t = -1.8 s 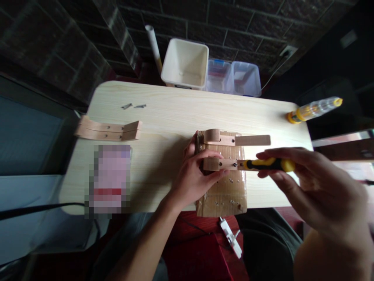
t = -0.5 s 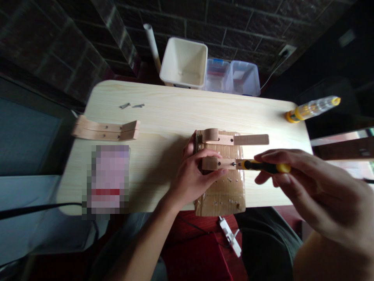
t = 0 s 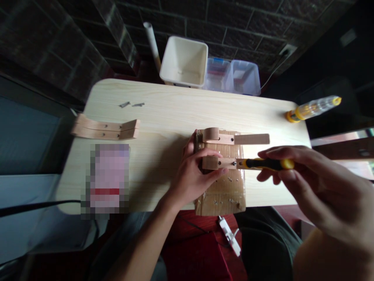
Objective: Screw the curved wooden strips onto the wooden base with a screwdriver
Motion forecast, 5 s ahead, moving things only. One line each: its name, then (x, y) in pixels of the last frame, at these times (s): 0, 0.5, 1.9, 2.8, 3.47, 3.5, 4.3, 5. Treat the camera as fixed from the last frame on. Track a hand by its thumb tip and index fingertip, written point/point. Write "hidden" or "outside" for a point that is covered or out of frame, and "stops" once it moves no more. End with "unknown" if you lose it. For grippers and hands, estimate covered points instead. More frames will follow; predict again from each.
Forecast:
right hand: (275, 180)/(272, 161) (279, 178)/(272, 165) (279, 178)/(279, 154) (279, 180)/(276, 164) (282, 183)/(277, 167) (282, 183)/(277, 168) (278, 180)/(278, 161) (276, 181)/(277, 163)

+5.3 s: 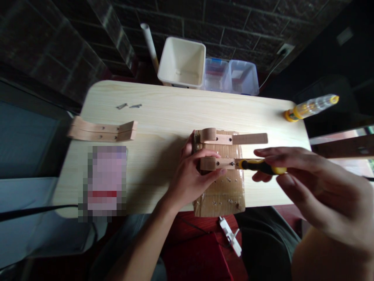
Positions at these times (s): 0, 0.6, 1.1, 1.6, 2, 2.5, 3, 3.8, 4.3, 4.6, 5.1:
right hand: (274, 182)/(271, 168) (276, 179)/(276, 161) (276, 179)/(274, 163) (275, 183)/(272, 170) (275, 179)/(280, 163) (274, 183)/(284, 165) (275, 182)/(283, 165) (276, 181)/(281, 167) (275, 177)/(278, 163) (276, 179)/(282, 165) (276, 180)/(284, 162)

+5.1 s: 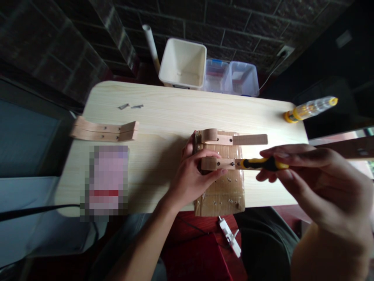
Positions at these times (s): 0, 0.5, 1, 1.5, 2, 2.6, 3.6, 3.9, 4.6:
right hand: (275, 179)/(282, 162) (275, 179)/(281, 161) (272, 182)/(280, 164) (271, 182)/(283, 165) (273, 183)/(279, 166) (269, 183)/(283, 164) (269, 185)/(279, 167) (272, 185)/(281, 166) (270, 182)/(277, 162)

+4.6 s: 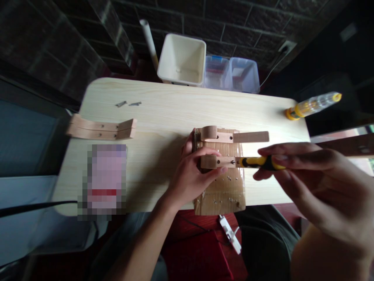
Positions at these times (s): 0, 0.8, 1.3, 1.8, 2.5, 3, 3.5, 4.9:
right hand: (273, 181)/(281, 160) (274, 184)/(283, 165) (274, 182)/(285, 161) (273, 182)/(287, 160) (275, 183)/(285, 167) (274, 181)/(287, 162) stops

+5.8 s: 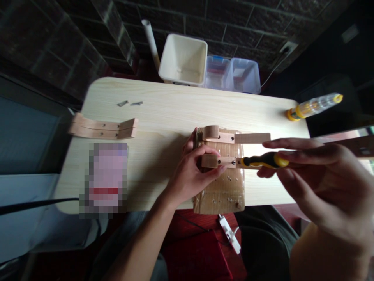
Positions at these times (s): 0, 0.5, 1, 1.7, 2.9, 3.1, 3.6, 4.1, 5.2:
right hand: (276, 182)/(292, 161) (273, 181)/(287, 159) (271, 183)/(285, 161) (273, 179)/(291, 160) (267, 179)/(276, 157) (270, 181)/(274, 159) (272, 180)/(276, 161) (272, 182)/(277, 164) (268, 179)/(277, 159)

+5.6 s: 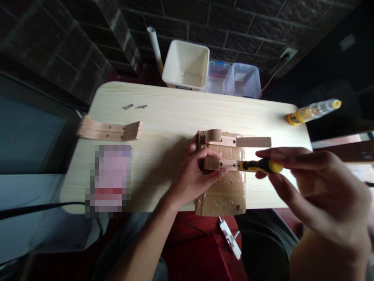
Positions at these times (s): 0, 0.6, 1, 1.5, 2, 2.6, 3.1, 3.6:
right hand: (268, 183)/(277, 164) (272, 183)/(280, 167) (266, 185)/(275, 170) (266, 184)/(275, 169) (267, 183)/(282, 169) (266, 181)/(282, 166) (262, 181)/(284, 166) (265, 181)/(281, 168)

